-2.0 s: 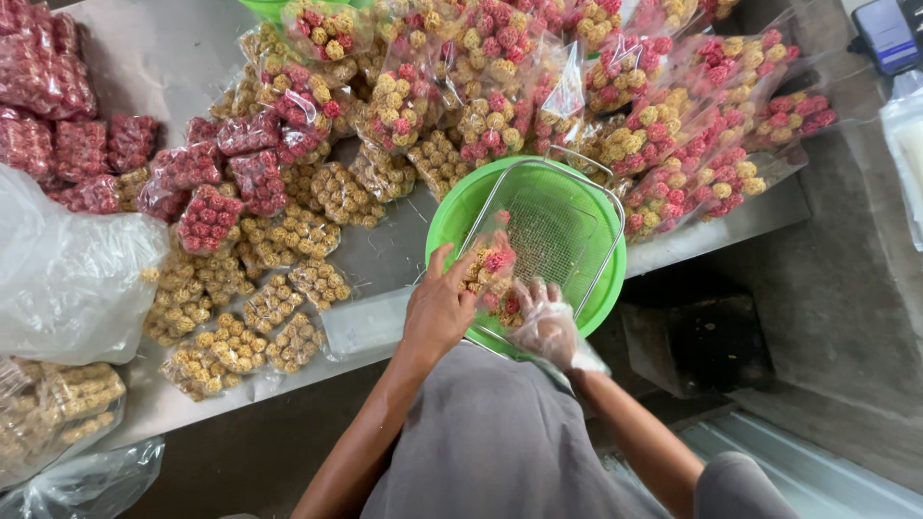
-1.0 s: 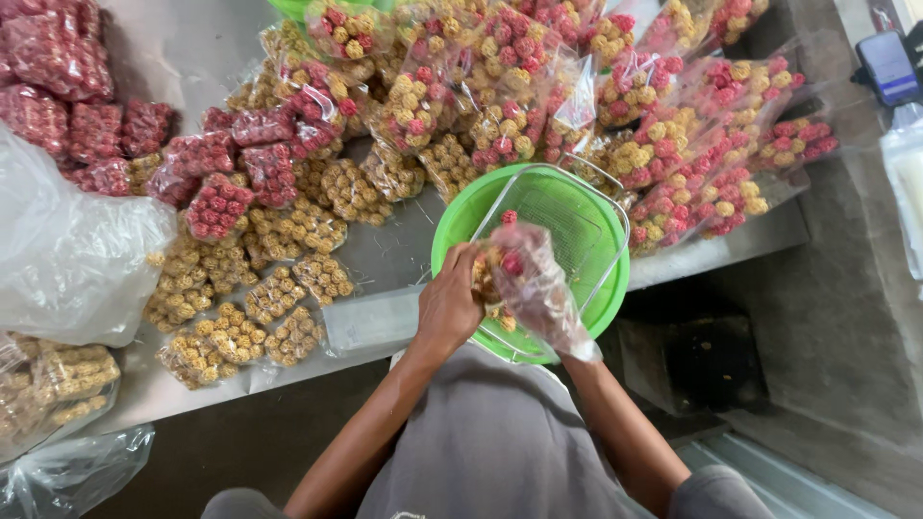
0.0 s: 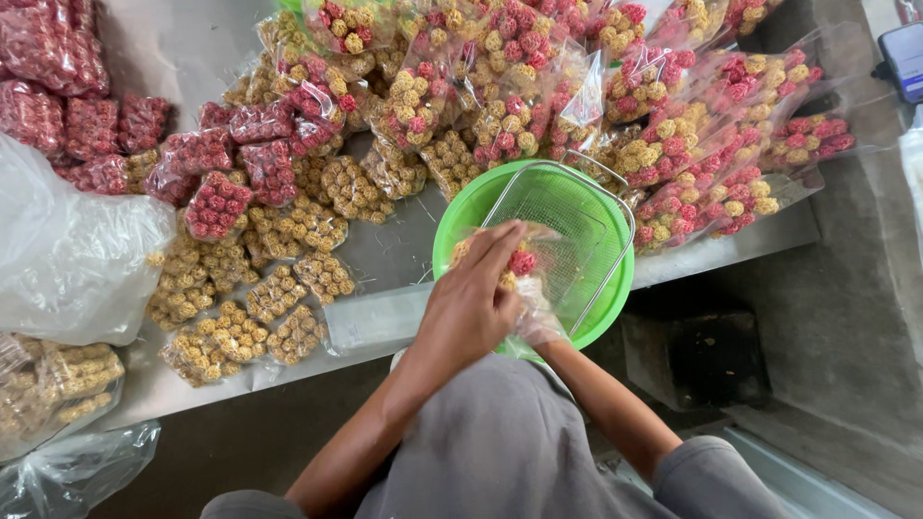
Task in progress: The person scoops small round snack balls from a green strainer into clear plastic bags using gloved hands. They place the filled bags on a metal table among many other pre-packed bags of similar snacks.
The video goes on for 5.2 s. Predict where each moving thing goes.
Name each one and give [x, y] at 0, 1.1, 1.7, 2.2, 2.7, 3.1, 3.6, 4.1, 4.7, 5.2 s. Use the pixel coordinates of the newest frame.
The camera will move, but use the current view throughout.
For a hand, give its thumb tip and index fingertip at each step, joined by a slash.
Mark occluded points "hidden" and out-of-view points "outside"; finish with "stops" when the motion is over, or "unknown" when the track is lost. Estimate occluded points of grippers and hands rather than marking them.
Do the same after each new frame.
clear bag of red and yellow snack balls: [508, 259] [526, 237] [530, 233] [530, 236] [518, 231] [523, 237] [528, 234] [526, 238] [513, 269] [503, 273]
handful of loose red and yellow snack balls: [521, 329] [521, 329] [509, 318] [552, 302] hidden hidden hidden hidden [621, 276] [552, 265]
left hand: [501, 292]/[513, 230] [508, 258]/[508, 206] [509, 262]/[509, 212] [516, 274]/[510, 215] [501, 245]/[510, 196] [505, 250]/[515, 204] [507, 248]/[507, 200] [508, 248]/[508, 205] [511, 266]/[505, 218] [473, 272]/[481, 243]
right hand: [499, 315]/[488, 276] [572, 241]/[572, 234] [502, 327]/[500, 303] [542, 287]/[536, 276] [543, 249]/[539, 245] [462, 304]/[461, 287] [489, 319]/[494, 295] [485, 313]/[486, 285] [624, 217]/[578, 206] [587, 197]/[553, 190]

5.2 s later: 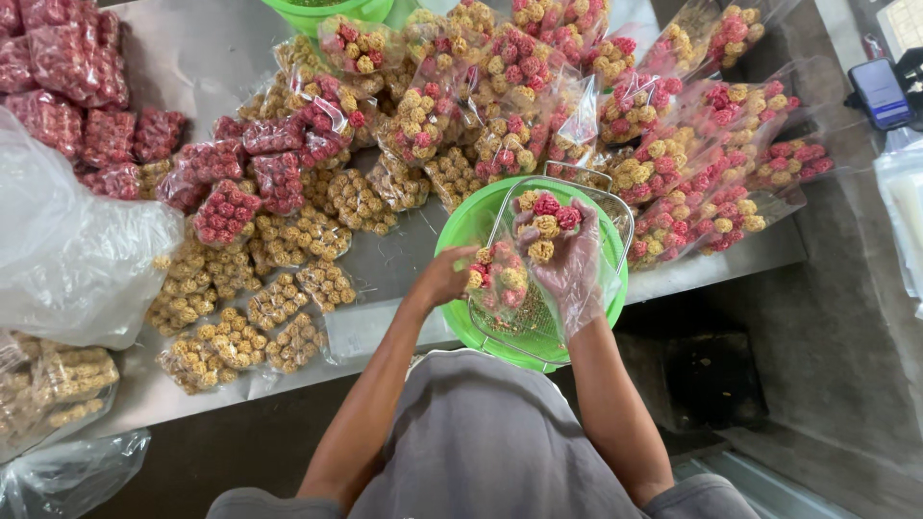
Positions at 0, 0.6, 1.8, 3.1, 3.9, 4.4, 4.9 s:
clear bag of red and yellow snack balls: [498, 278] [525, 266] outside hidden hidden hidden hidden
small pack of red snack balls: [225, 213] [225, 213] [225, 213] [225, 213] [200, 253] [257, 252] hidden
small pack of yellow snack balls: [319, 235] [319, 235] [319, 235] [319, 235] [307, 242] [326, 261] [516, 303]
left hand: [469, 277]/[477, 250] [507, 281]/[508, 232] [414, 333]/[410, 320] [315, 315]/[311, 325] [203, 257]/[193, 267] [258, 249]/[253, 242] [525, 285]/[519, 271]
right hand: [578, 201]/[545, 195] [523, 274]/[527, 249] outside [517, 203]/[485, 177] [320, 235]/[335, 244] [351, 268]/[348, 241] [526, 291]/[532, 272]

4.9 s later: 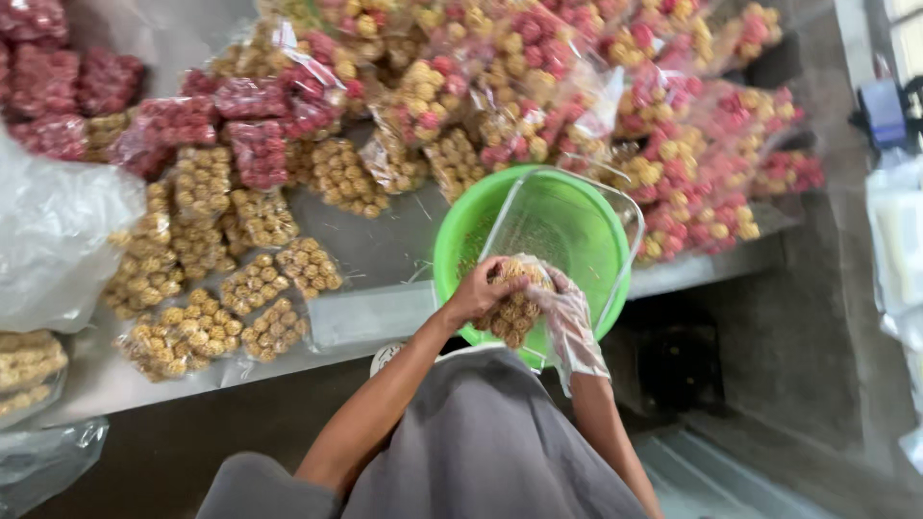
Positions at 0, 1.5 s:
small pack of yellow snack balls: [515, 300] [550, 296]
left hand: [525, 282]/[516, 264] [555, 281]/[542, 290]
right hand: [526, 287]/[531, 267] [571, 296]/[567, 293]

